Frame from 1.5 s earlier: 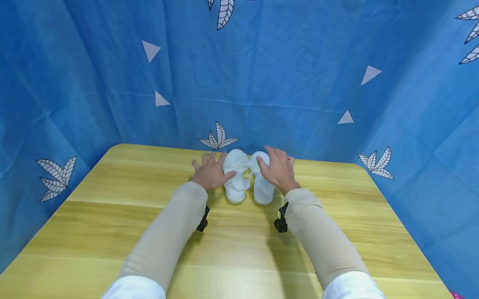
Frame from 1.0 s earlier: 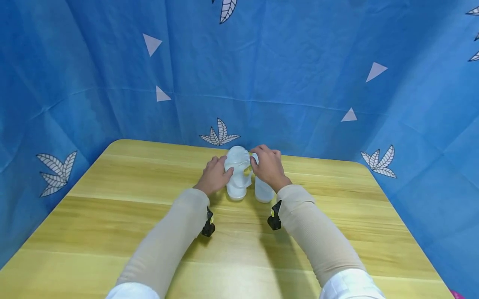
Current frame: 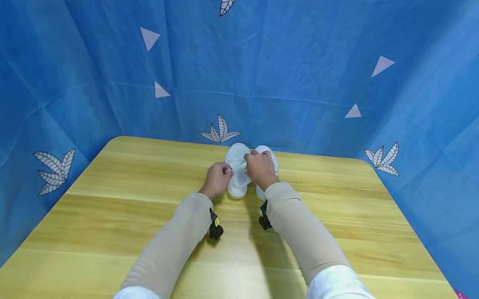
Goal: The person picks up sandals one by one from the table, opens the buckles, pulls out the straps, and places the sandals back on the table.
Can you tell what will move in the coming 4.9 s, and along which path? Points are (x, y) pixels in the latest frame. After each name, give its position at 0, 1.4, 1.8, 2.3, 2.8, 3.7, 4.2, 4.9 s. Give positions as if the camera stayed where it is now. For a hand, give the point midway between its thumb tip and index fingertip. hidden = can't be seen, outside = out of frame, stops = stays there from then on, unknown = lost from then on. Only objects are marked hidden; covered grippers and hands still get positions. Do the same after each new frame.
white translucent sandal: (238, 171) (233, 183) (238, 197) (244, 215) (244, 224) stops
left hand: (234, 170) (229, 178) (233, 195) (239, 219) (237, 229) (230, 230) (229, 239) (228, 236)
right hand: (249, 164) (241, 166) (248, 184) (258, 209) (260, 220) (234, 224) (236, 230) (236, 232)

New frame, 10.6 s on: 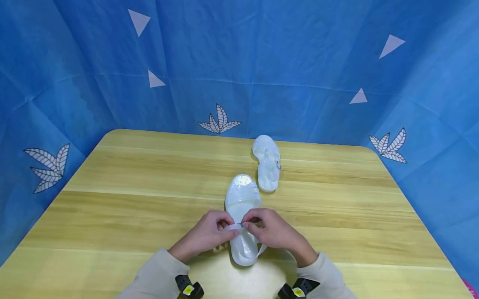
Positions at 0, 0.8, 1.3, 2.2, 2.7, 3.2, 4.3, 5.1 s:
right hand: (245, 224) (244, 226) (244, 226) (245, 223) (244, 226) (249, 226) (265, 204) (254, 227)

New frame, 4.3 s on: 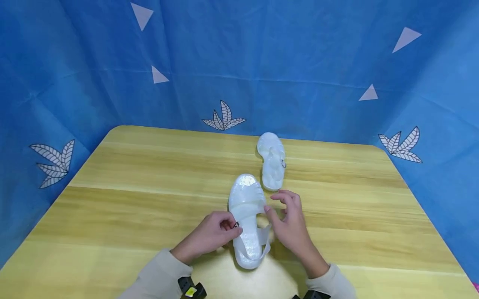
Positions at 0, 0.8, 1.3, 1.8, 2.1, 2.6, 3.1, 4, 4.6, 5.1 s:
white translucent sandal: (248, 220) (246, 219) (240, 206) (233, 188) (229, 178) (226, 168) (226, 161) stops
left hand: (240, 231) (239, 227) (231, 210) (225, 190) (223, 181) (221, 171) (221, 163) (225, 152) (250, 143) (271, 146)
right hand: (268, 204) (257, 227) (251, 212) (242, 192) (237, 182) (233, 172) (231, 164) (242, 158) (262, 142) (290, 145)

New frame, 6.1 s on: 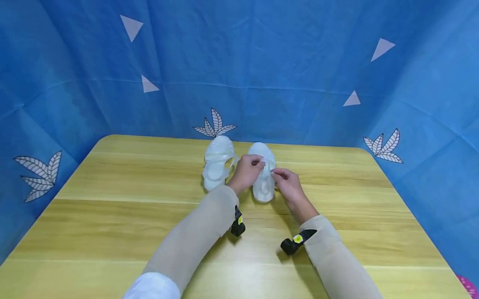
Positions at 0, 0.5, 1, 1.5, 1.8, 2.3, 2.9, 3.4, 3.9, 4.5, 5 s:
white translucent sandal: (263, 172) (262, 183) (261, 201) (259, 217) (259, 223) stops
left hand: (267, 160) (268, 173) (267, 192) (264, 210) (262, 216) (267, 214) (277, 233) (270, 232) stops
right hand: (273, 171) (273, 183) (273, 203) (271, 220) (271, 229) (277, 233) (278, 237) (278, 237) (276, 235) stops

